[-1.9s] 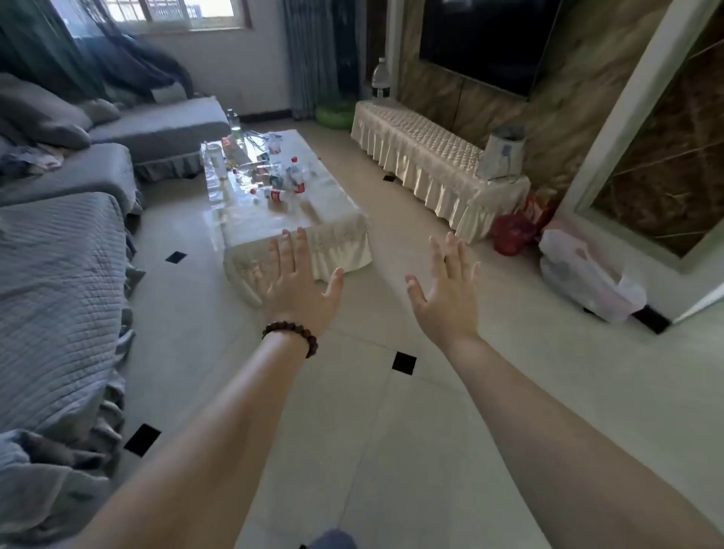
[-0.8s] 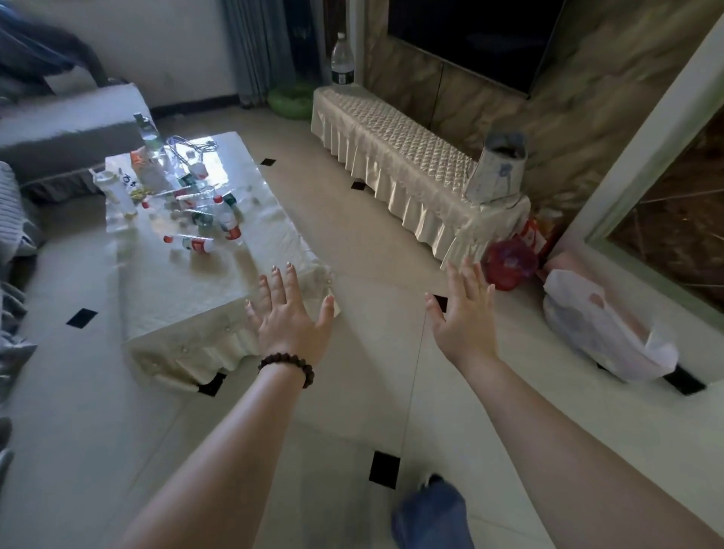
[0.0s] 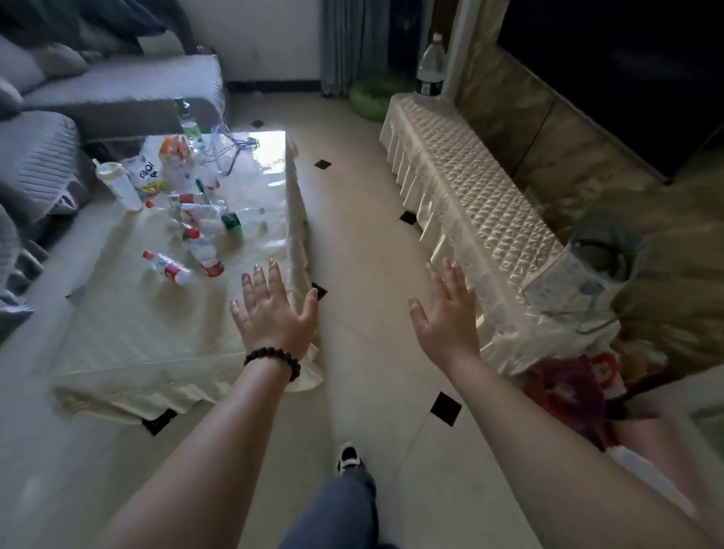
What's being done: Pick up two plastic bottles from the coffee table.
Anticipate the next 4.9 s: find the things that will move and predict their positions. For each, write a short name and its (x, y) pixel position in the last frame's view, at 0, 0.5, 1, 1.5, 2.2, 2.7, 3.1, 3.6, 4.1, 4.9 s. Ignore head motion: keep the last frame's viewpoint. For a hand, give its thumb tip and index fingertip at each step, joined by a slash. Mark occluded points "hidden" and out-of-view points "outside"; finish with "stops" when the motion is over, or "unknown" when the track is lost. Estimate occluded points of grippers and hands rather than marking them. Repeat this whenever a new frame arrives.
small red-capped plastic bottle: (204, 251) (204, 251) (204, 251) (204, 251) (204, 251) (198, 231) (216, 239) (218, 241) (217, 250) (173, 167)
green-label plastic bottle: (238, 220) (238, 220) (238, 220) (238, 220) (238, 220) (238, 220) (238, 220) (230, 233) (232, 238) (192, 138)
left hand: (311, 289)/(269, 260) (277, 209)/(241, 198) (218, 189)/(179, 187) (191, 181)/(159, 190) (211, 231)/(192, 253) (204, 217)/(189, 229) (224, 227)/(205, 236) (224, 226)/(208, 240) (224, 235)/(207, 248) (184, 154)/(158, 161)
right hand: (413, 298)/(431, 264) (358, 181)/(362, 161) (274, 152)/(268, 135) (219, 137)/(204, 126) (216, 185)/(204, 181) (226, 198)/(213, 194) (244, 216)/(224, 211) (242, 226)/(216, 221) (236, 231)/(223, 240) (191, 135)/(179, 124)

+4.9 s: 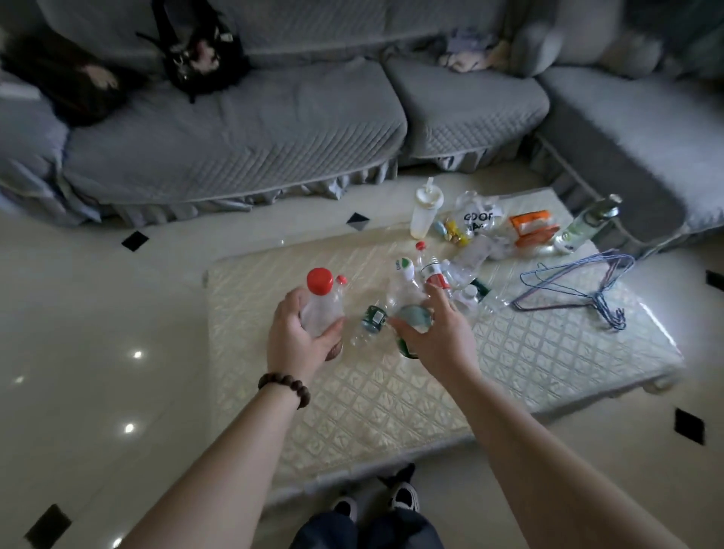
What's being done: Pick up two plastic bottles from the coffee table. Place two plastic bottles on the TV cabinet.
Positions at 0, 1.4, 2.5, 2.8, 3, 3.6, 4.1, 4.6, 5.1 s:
small red-capped plastic bottle: (322, 312) outside outside outside outside outside outside stops
green-label plastic bottle: (409, 308) outside outside outside outside outside outside stops
left hand: (345, 321)/(313, 294) outside outside outside outside outside outside outside outside
right hand: (389, 316)/(420, 281) outside outside outside outside outside outside outside outside

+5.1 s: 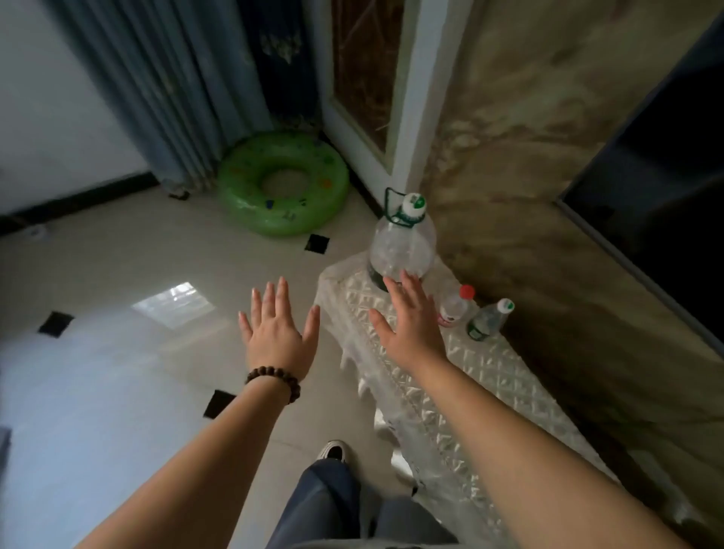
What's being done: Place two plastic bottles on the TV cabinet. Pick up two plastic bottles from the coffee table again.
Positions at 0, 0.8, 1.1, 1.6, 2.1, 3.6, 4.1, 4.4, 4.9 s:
left hand: (315, 305)/(280, 277) outside unknown
right hand: (371, 306)/(386, 273) outside outside unknown

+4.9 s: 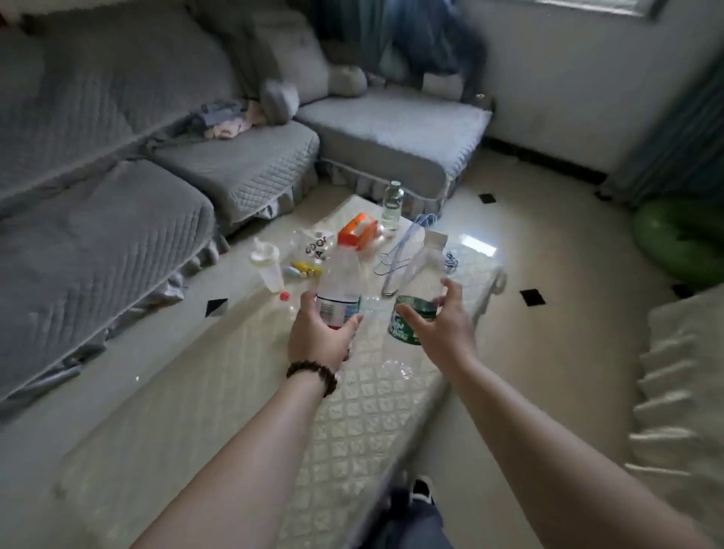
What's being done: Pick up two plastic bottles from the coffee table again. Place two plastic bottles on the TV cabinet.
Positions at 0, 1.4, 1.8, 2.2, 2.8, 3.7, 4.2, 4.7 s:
red-capped bottle with red and white label: (339, 289) outside outside outside outside outside stops
green-label plastic bottle: (416, 303) outside outside outside outside outside outside outside
left hand: (363, 312)/(329, 297) outside outside outside outside outside outside outside
right hand: (399, 302)/(439, 276) outside outside outside outside outside outside outside

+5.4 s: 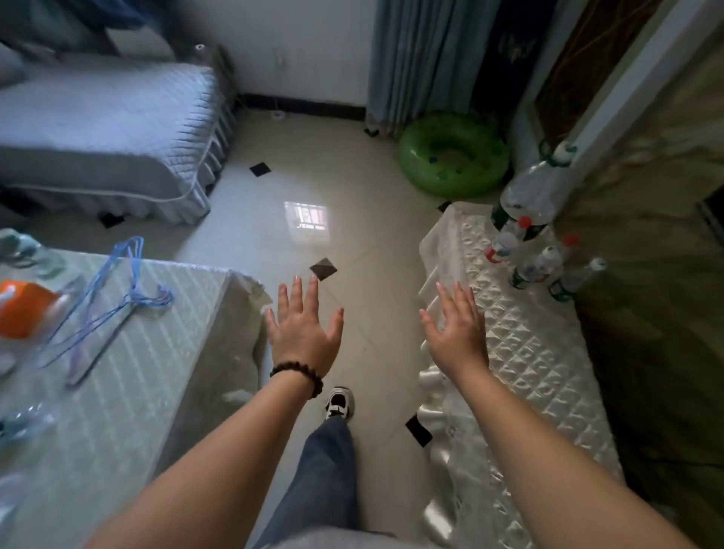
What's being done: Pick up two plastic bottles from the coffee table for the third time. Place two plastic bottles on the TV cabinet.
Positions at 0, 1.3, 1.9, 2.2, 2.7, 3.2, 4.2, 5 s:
clear white-capped bottle with pale label: hidden outside outside outside outside outside outside (142, 497)
left hand: (338, 305)/(311, 273) outside outside outside outside outside outside (151, 531)/(110, 473)
right hand: (424, 309)/(440, 281) outside outside outside outside outside outside outside/(312, 527)

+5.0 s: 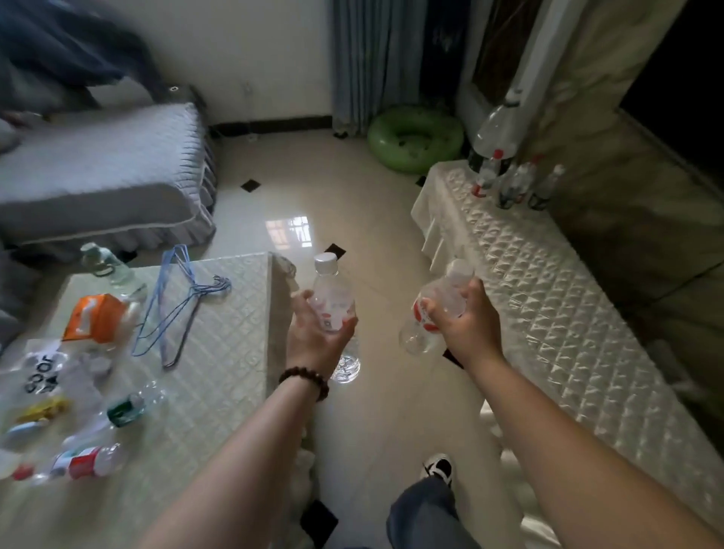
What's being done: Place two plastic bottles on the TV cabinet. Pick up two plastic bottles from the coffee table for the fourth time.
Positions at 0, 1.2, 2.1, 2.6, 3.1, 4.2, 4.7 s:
clear white-capped bottle with pale label: (335, 311) (503, 171) (537, 196) (533, 209) stops
white-capped bottle with red-marked label: (437, 307) (570, 192) (573, 201) (568, 209) (570, 207) (570, 207) hidden
left hand: (356, 313)/(316, 294) (515, 179)/(497, 160) (542, 201)/(536, 184) (538, 214)/(533, 197) (544, 198)/(533, 181) (440, 153)/(417, 142) (333, 218)/(300, 213)
right hand: (422, 300)/(452, 284) (563, 182)/(585, 184) (563, 195)/(582, 200) (556, 206)/(577, 207) (563, 199)/(594, 201) (485, 142)/(490, 132) (376, 196)/(374, 174)

